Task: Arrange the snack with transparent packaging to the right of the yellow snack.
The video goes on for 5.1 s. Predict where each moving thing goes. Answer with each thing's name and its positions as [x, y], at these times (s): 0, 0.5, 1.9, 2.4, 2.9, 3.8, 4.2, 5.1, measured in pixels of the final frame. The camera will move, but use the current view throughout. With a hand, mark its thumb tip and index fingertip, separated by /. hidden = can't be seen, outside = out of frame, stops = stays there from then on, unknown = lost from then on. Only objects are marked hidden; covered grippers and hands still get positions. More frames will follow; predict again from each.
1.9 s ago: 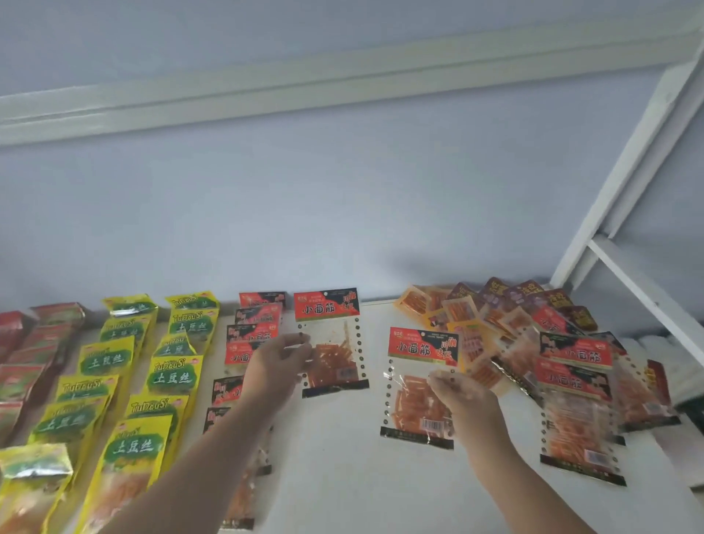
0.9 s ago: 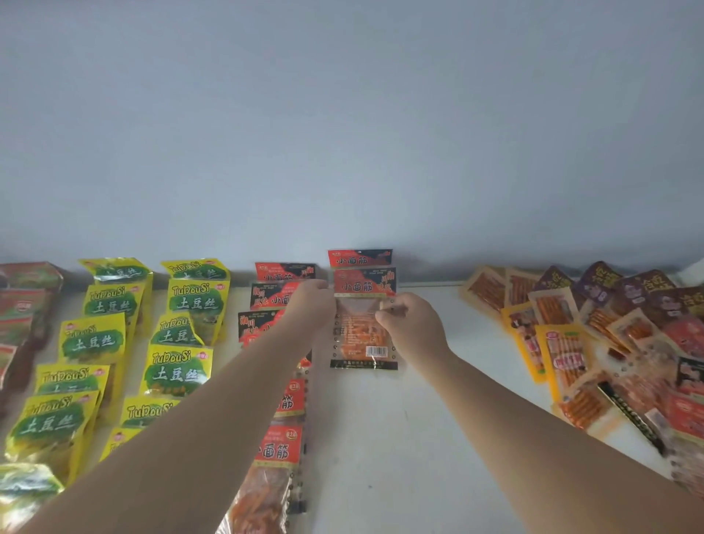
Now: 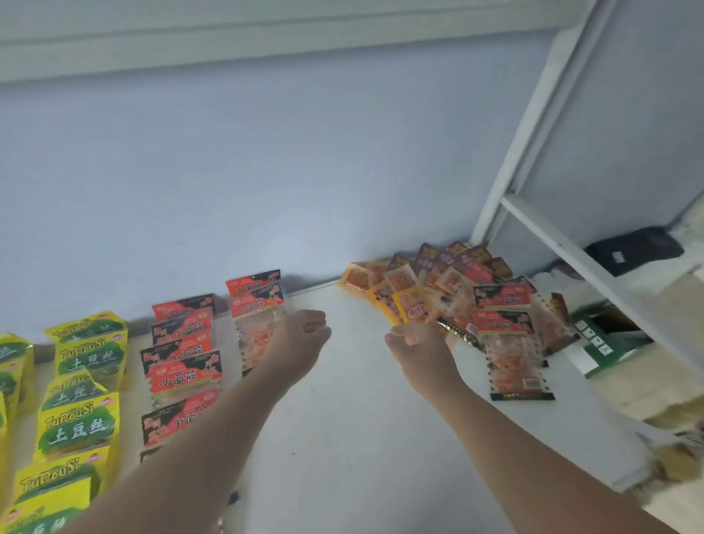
clear snack packet with red top: [503, 297] [503, 297] [404, 318] [275, 343] [259, 338] [262, 319] stops
clear snack packet with red top: [513, 353] [498, 354] [441, 348] [326, 367] [284, 373] [273, 363] stops
clear snack packet with red top: [549, 320] [549, 320] [549, 320] [549, 320] [549, 320] [549, 320] [549, 320] [528, 308]
left hand: [324, 329]/[323, 315] [469, 342]/[456, 328] [417, 331]/[423, 336] [272, 360]/[270, 360] [232, 378]/[244, 375] [281, 361]/[275, 336] [422, 351]/[415, 331] [479, 310]/[448, 283]
right hand: [391, 332]/[392, 329] [531, 344]/[531, 340] [470, 329]/[468, 328] [342, 347]/[338, 350] [294, 353]/[293, 357] [346, 341]/[352, 329] [484, 336]/[480, 328] [533, 297]/[546, 306]

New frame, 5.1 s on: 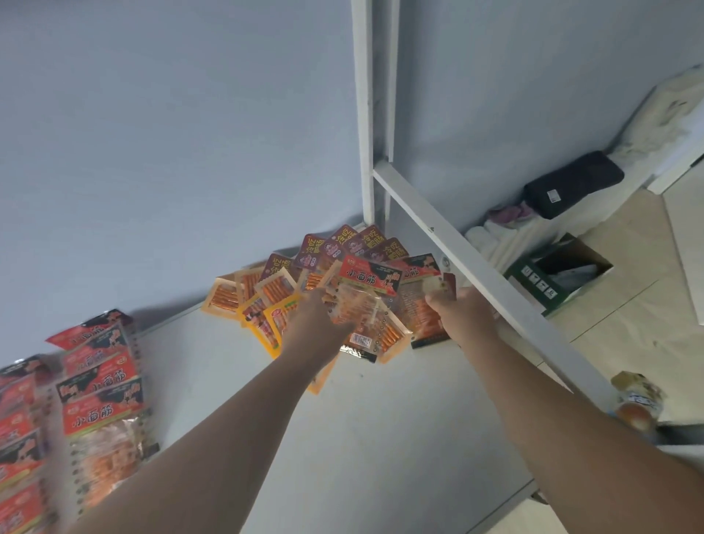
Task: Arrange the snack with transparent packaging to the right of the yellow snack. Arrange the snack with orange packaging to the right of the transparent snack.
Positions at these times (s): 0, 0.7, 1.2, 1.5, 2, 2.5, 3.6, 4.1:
clear snack packet with red top: [363, 307] [316, 310] [252, 351] [154, 412] [100, 492] [91, 452] stops
clear snack packet with red top: [424, 301] [401, 310] [342, 341] [272, 380] [176, 488] [133, 530] [132, 507] [132, 507]
left hand: [358, 320]/[326, 289] [316, 320]/[303, 319] [245, 377]/[233, 370] [136, 446]/[125, 440] outside/[65, 533] outside outside outside
right hand: [424, 289]/[447, 292] [411, 305]/[424, 304] [350, 348]/[351, 332] [269, 390]/[273, 371] [162, 518]/[168, 503] outside outside/[317, 528] outside

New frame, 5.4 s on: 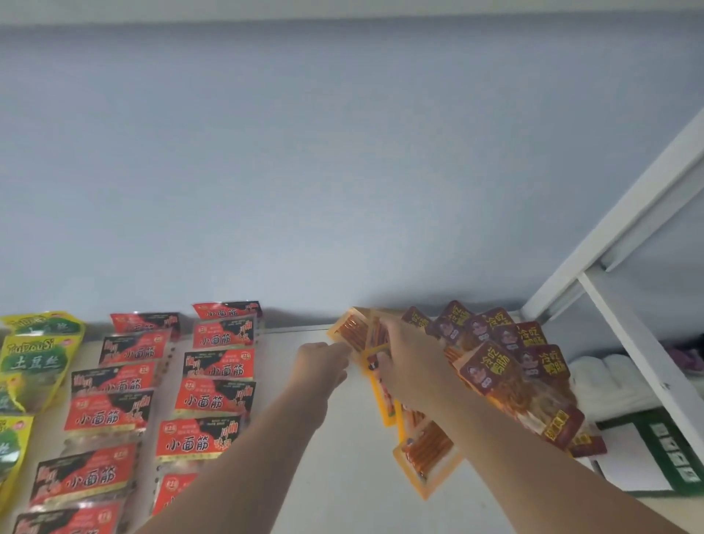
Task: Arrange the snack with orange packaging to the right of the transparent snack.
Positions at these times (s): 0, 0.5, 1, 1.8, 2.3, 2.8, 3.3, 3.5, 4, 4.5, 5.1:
orange snack stick packet: [353, 329] [366, 328] [316, 313] [309, 331] stops
orange snack stick packet: [380, 330] [387, 335] [343, 340] [313, 371] [313, 362] stops
orange snack stick packet: hidden hidden hidden [416, 362] [416, 362] [416, 362] [416, 362] [418, 355] [377, 366] [307, 385] [308, 379]
orange snack packet with printed label: [416, 418] [416, 418] [416, 418] [416, 418] [416, 418] [416, 418] [436, 442] [437, 433] [405, 442] [323, 437] [306, 430]
left hand: [353, 352]/[349, 360] [377, 338]/[373, 330] [325, 328]/[325, 321] [293, 345]/[307, 349] [325, 411]/[327, 391] [413, 416]/[377, 393] [428, 407]/[437, 407] [422, 379]/[431, 385] [376, 378]/[384, 383] [287, 407]/[296, 395] [289, 425]/[294, 418]
right hand: [380, 348]/[377, 325] [402, 356]/[382, 330] [350, 334]/[359, 328] [333, 369]/[337, 349] [375, 397]/[381, 365] [414, 404]/[441, 371] [421, 398]/[439, 386] [428, 385]/[438, 384] [407, 408]/[403, 388] [324, 407]/[333, 405] [308, 398]/[327, 379]

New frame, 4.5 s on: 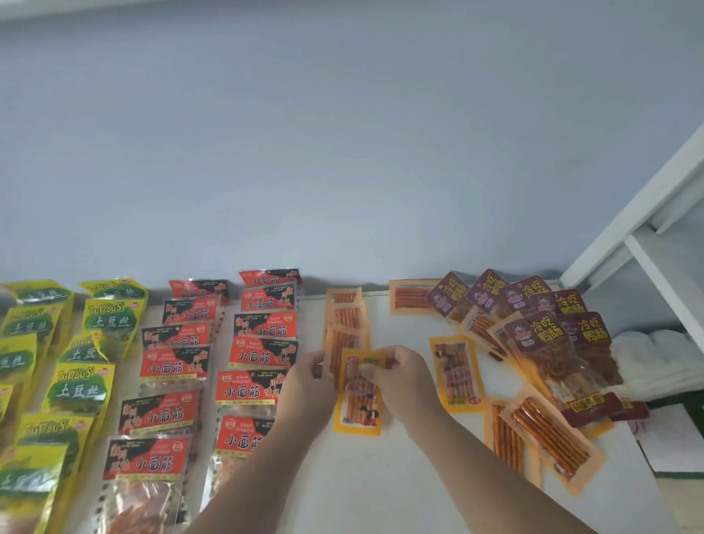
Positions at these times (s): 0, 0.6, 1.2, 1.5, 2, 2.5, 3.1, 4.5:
orange snack packet with printed label: [361, 392] [345, 385] [336, 372] stops
orange snack stick packet: [509, 440] [509, 440] [509, 440] [509, 440] [513, 441] [440, 457] [338, 408] hidden
orange snack stick packet: [551, 437] [551, 437] [551, 437] [534, 429] [512, 444] [466, 448] [346, 473] [331, 472]
left hand: [328, 363]/[335, 353] [330, 378]/[334, 373] [403, 410]/[401, 379] [495, 458]/[475, 420] [523, 466]/[547, 488] [443, 447]/[448, 452] [318, 415]/[326, 434] [407, 333]/[417, 311]
right hand: [362, 364]/[369, 363] [347, 356]/[364, 340] [485, 426]/[486, 412] [547, 462]/[557, 429] [537, 477]/[531, 457] [474, 470]/[487, 453] [355, 479]/[370, 498] [484, 363]/[481, 330]

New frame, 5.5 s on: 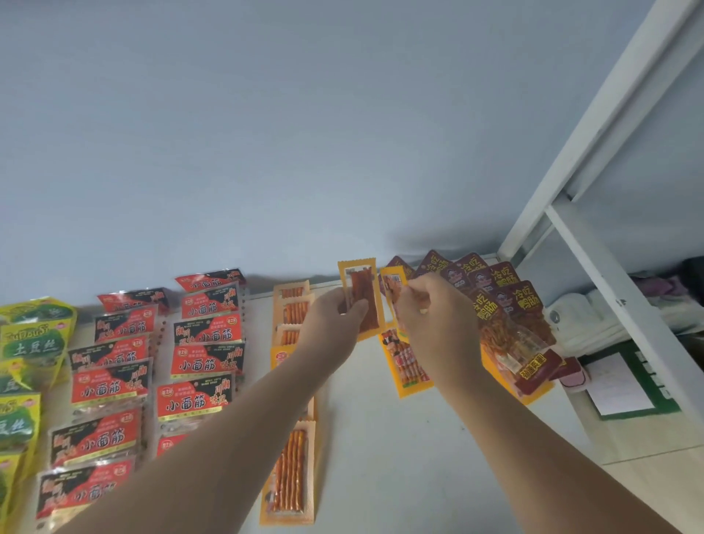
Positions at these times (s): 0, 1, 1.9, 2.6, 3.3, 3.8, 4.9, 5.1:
orange snack stick packet: [360, 295] [348, 282] [353, 280] stops
orange snack stick packet: [394, 297] [361, 307] stops
orange snack stick packet: hidden hidden [466, 329] [454, 316] [372, 339] [354, 326] [360, 318] [360, 318]
orange snack stick packet: hidden hidden [572, 366] [572, 366] [370, 397] [361, 349] stops
orange snack packet with printed label: hidden [520, 373] [520, 373] [520, 373] [401, 399] [388, 394] [362, 394] [362, 394]
dark red snack packet: [512, 341] [512, 341] [505, 322] [510, 321] [509, 335] stops
left hand: [364, 295]/[372, 305] [343, 297]/[345, 303] [487, 346]/[448, 288] [471, 328]/[453, 309] [382, 345]/[380, 341] [359, 337]/[359, 331] [348, 343]/[335, 313] [346, 372]/[330, 340]
right hand: [405, 287]/[404, 291] [394, 362]/[431, 342] [509, 342]/[541, 326] [514, 338]/[542, 319] [385, 369]/[389, 366] [380, 369]/[387, 366] [393, 351]/[416, 332] [399, 360]/[423, 340]

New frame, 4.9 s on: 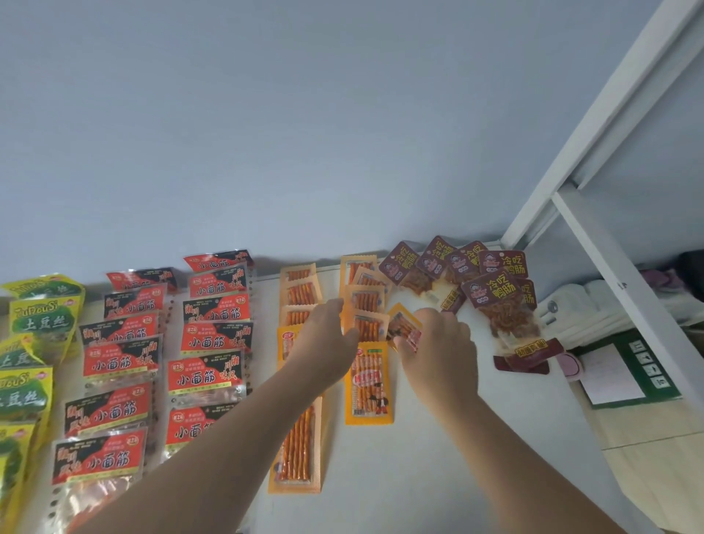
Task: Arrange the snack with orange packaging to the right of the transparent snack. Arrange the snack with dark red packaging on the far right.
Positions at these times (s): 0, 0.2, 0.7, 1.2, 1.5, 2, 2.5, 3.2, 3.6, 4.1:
orange snack packet with printed label: [405, 333] [408, 339] [430, 389] [363, 433] stops
left hand: [354, 324]/[341, 295] [352, 351]/[336, 321] [331, 398]/[339, 385] [335, 403]/[339, 386] [354, 352]/[340, 322] [367, 308]/[350, 278] [361, 323]/[346, 287] [360, 373]/[342, 331] [404, 332]/[392, 297] [439, 301]/[423, 268]
right hand: [398, 331]/[420, 314] [403, 341]/[427, 323] [425, 387]/[438, 388] [365, 411]/[389, 396] [387, 333]/[398, 312] [372, 303]/[371, 273] [368, 318]/[372, 289] [382, 349]/[389, 316] [538, 305]/[535, 284] [496, 276]/[511, 268]

